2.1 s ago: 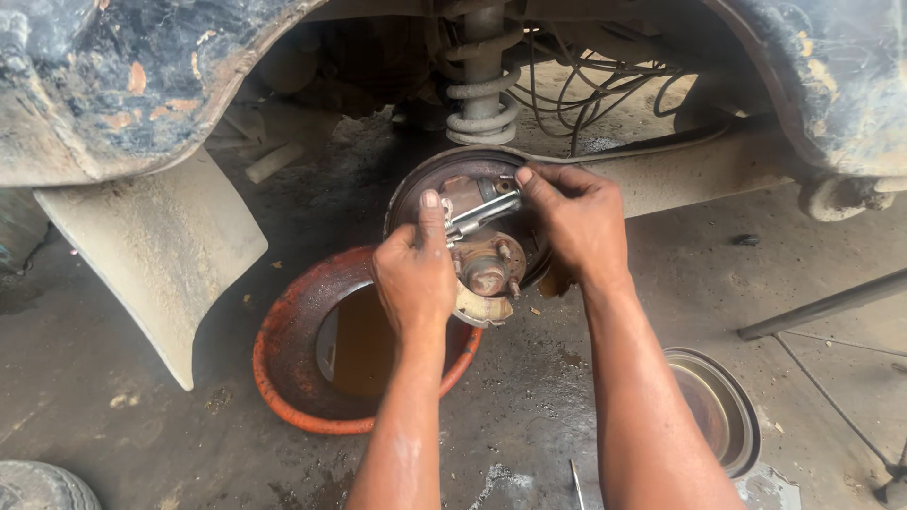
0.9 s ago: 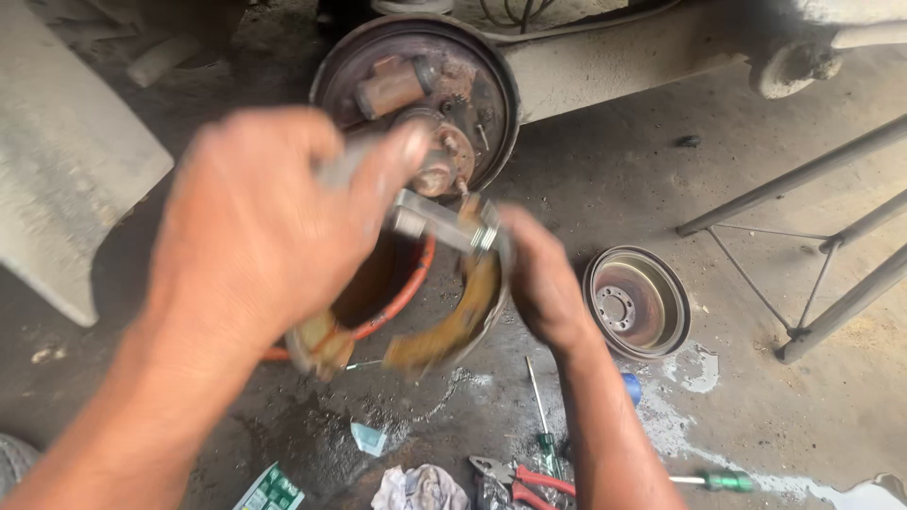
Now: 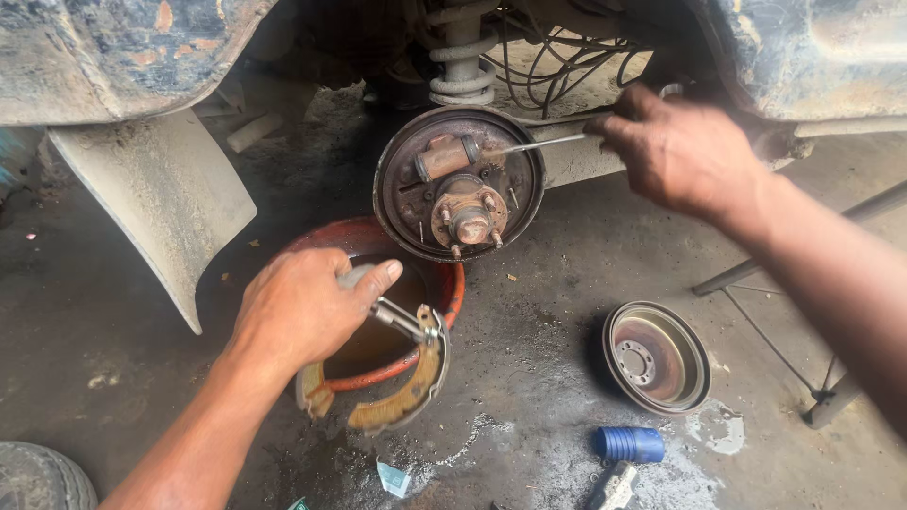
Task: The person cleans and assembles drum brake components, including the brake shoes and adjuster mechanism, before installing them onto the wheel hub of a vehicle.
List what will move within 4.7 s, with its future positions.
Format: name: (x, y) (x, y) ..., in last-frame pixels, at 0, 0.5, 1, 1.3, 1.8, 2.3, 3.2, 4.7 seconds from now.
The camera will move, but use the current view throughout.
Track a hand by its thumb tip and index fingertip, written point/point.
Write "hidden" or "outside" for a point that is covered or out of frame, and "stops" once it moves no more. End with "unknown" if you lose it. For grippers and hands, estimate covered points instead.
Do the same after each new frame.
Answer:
brake shoe assembly with adjuster and spring: (377, 347) (382, 325) (374, 319) (374, 320) (376, 323) (373, 322) (430, 303) (482, 198)
long green-handled screwdriver: (581, 137) (592, 114) (576, 118) (566, 117) (556, 116) (555, 126) (563, 435) (563, 435)
left hand: (395, 268)/(340, 303) (394, 250)/(343, 288) (386, 246)/(331, 287) (382, 248)/(330, 292) (392, 250)/(331, 296) (385, 250)/(334, 293) (403, 226)/(372, 275) (419, 206)/(422, 211)
right hand: (631, 149)/(600, 118) (609, 126)/(603, 106) (588, 126)/(588, 116) (568, 117)/(591, 109) (557, 119)/(580, 102) (548, 136)/(585, 119) (566, 287)/(522, 282) (533, 147)/(532, 130)

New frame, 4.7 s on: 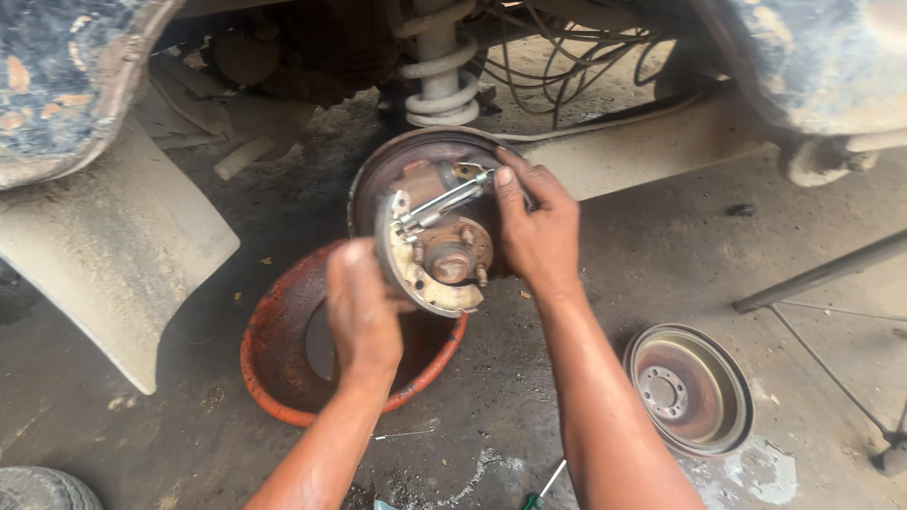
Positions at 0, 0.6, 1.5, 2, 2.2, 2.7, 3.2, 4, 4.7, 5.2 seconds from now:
left hand: (370, 249)/(384, 247) (417, 275)/(391, 217) (419, 285)/(357, 228) (457, 309)/(443, 312) (500, 280)/(509, 276) (502, 283)/(507, 276) (527, 330)/(521, 328) (537, 344)/(535, 347) (511, 263)/(532, 228) (501, 264)/(532, 237)
right hand: (500, 171)/(501, 150) (505, 181)/(504, 163) (498, 187)/(501, 162) (497, 196)/(497, 163) (496, 196)/(497, 163) (517, 224)/(519, 192) (545, 213)/(521, 230) (530, 211)/(516, 222) (528, 189)/(506, 212) (513, 194)/(512, 230)

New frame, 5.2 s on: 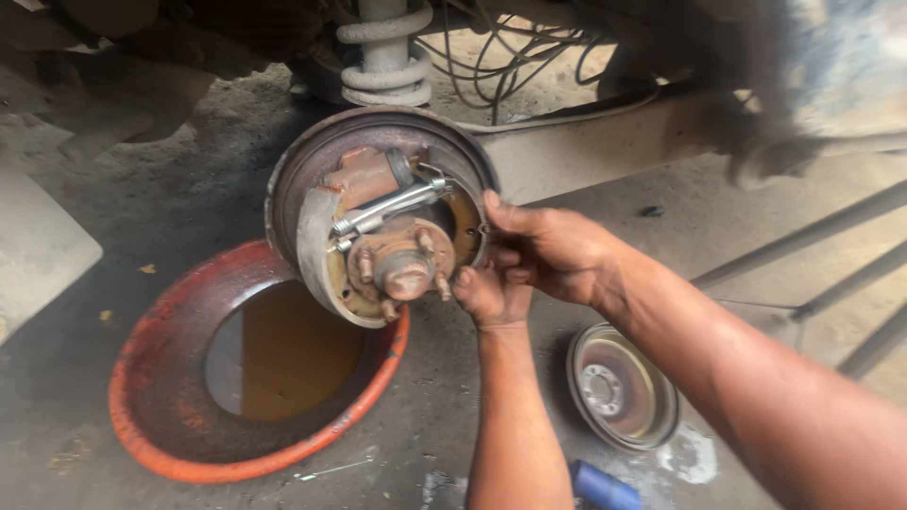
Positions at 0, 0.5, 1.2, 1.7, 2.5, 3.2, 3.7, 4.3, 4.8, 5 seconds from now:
brake shoe assembly with adjuster and spring: (393, 237) (391, 235) (393, 233) (393, 232) (404, 234) (398, 235) (394, 244) (393, 243) (411, 236) (429, 234)
left hand: (462, 268)/(494, 237) (461, 272)/(491, 211) (458, 282)/(508, 211) (463, 273)/(473, 211) (488, 258)/(481, 205) (476, 263)/(477, 202) (459, 294)/(472, 210) (466, 276)/(480, 260) (477, 264)/(468, 218) (468, 269)/(455, 221)
right hand: (487, 189)/(483, 231) (488, 190)/(466, 231) (522, 153)/(484, 213) (506, 194)/(528, 186) (502, 99)/(480, 124) (454, 185)/(470, 171) (437, 182)/(467, 180) (433, 172)/(465, 169) (546, 342)/(535, 331) (566, 275)/(565, 250)

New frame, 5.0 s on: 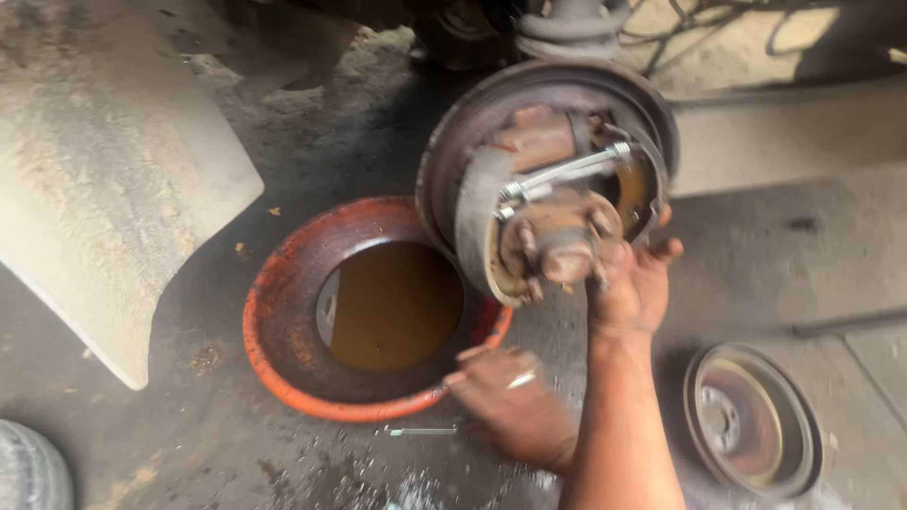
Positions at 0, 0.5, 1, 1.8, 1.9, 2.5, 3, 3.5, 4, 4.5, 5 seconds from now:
brake shoe assembly with adjuster and spring: (563, 201) (568, 180) (581, 177) (547, 198) (547, 197) (536, 192) (539, 208) (535, 197) (537, 198) (533, 197) (542, 199)
small dark brake shoe retaining clip: hidden hidden hidden (691, 287) (704, 260) (673, 260) (654, 237) (632, 210) (628, 211) (624, 212) hidden
left hand: (604, 245)/(592, 191) (607, 248)/(598, 193) (576, 252)/(574, 201) (610, 240)/(612, 196) (609, 241)/(618, 196) (606, 243)/(645, 201) (613, 238)/(636, 190) (608, 246)/(618, 204) (606, 259)/(626, 208) (609, 234)/(657, 225) (602, 213)/(602, 229)
right hand: (697, 274)/(701, 246) (669, 225)/(646, 189) (685, 243)/(662, 221) (703, 301)/(703, 275) (715, 268)/(717, 246) (688, 228)/(670, 215) (849, 82)/(781, 145) (640, 233)/(644, 197) (624, 231)/(623, 200) (608, 232)/(622, 211) (618, 214)/(619, 220)

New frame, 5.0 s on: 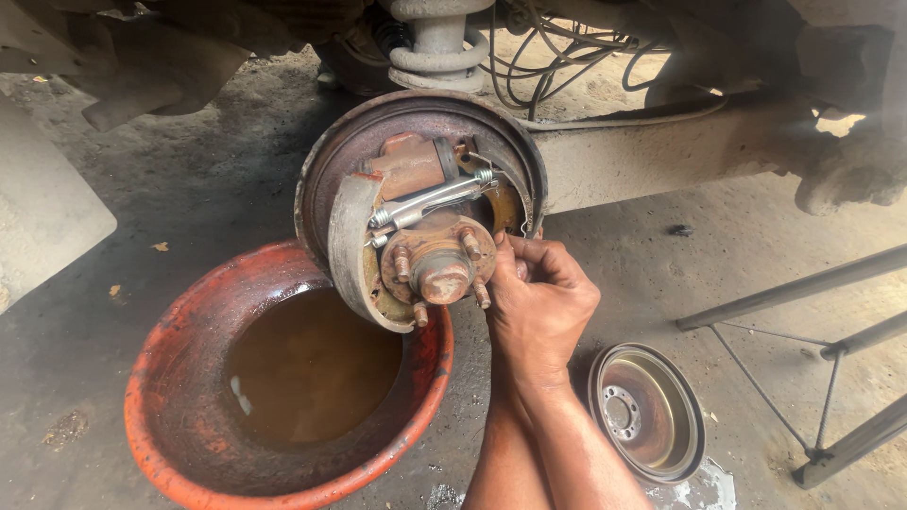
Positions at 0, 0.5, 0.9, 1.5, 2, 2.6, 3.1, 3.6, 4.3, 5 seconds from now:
small dark brake shoe retaining clip: hidden hidden hidden hidden hidden hidden (541, 254) (503, 242) (496, 242) (485, 235)
left hand: (489, 238)/(491, 254) (508, 264)/(505, 212) (505, 265)/(500, 214) (503, 254)/(508, 215) (501, 248)/(513, 220) (507, 266)/(496, 222) (510, 267)/(522, 224) (506, 270)/(509, 235) (501, 264)/(507, 228) (497, 266)/(493, 235)
right hand: (500, 240)/(502, 245) (560, 123)/(562, 120) (514, 214)/(518, 201) (482, 205)/(492, 186) (489, 198)/(500, 190) (563, 253)/(549, 183) (531, 269)/(549, 221) (514, 254)/(520, 237) (524, 269)/(515, 232) (585, 432)/(597, 372)

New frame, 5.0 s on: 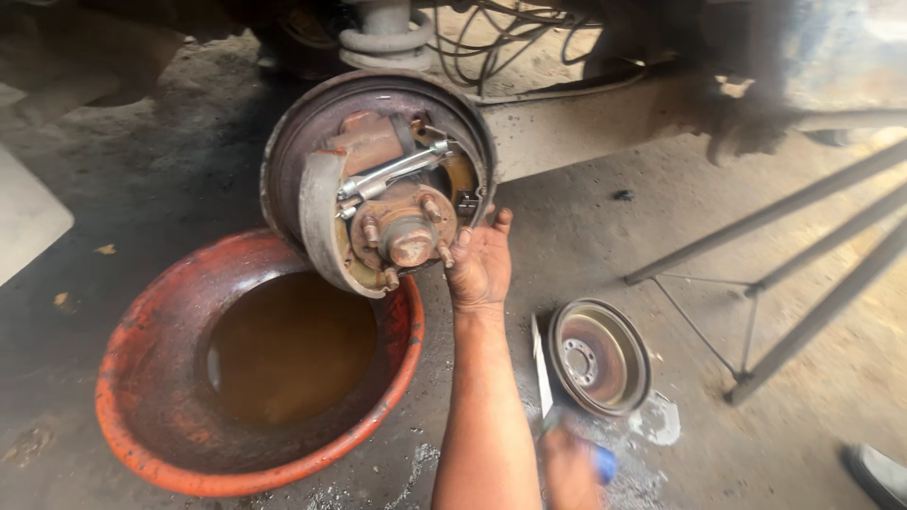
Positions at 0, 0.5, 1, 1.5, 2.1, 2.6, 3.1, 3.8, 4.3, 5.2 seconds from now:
brake shoe assembly with adjuster and spring: (394, 198) (390, 187) (395, 200) (397, 199) (391, 203) (388, 196) (389, 198) (379, 185) (388, 192) (397, 154)
long green-handled screwdriver: (547, 404) (567, 280) (537, 294) (536, 292) (533, 269) (526, 259) (533, 254) (531, 332) (466, 454) (474, 453)
left hand: (469, 231)/(463, 204) (449, 236)/(450, 200) (463, 229)/(456, 194) (463, 229)/(453, 194) (465, 233)/(456, 220) (460, 226)/(447, 196) (443, 230)/(439, 195) (449, 273)/(497, 245) (482, 412)/(481, 424) (425, 448)/(425, 419)
right hand: (560, 370)/(566, 318) (614, 344)/(616, 282) (548, 344)/(552, 286) (546, 338)/(547, 281) (555, 314)/(547, 267) (544, 315)/(540, 269) (561, 277)/(540, 263) (546, 365)/(524, 332) (443, 203)/(480, 179) (461, 475)/(463, 453)

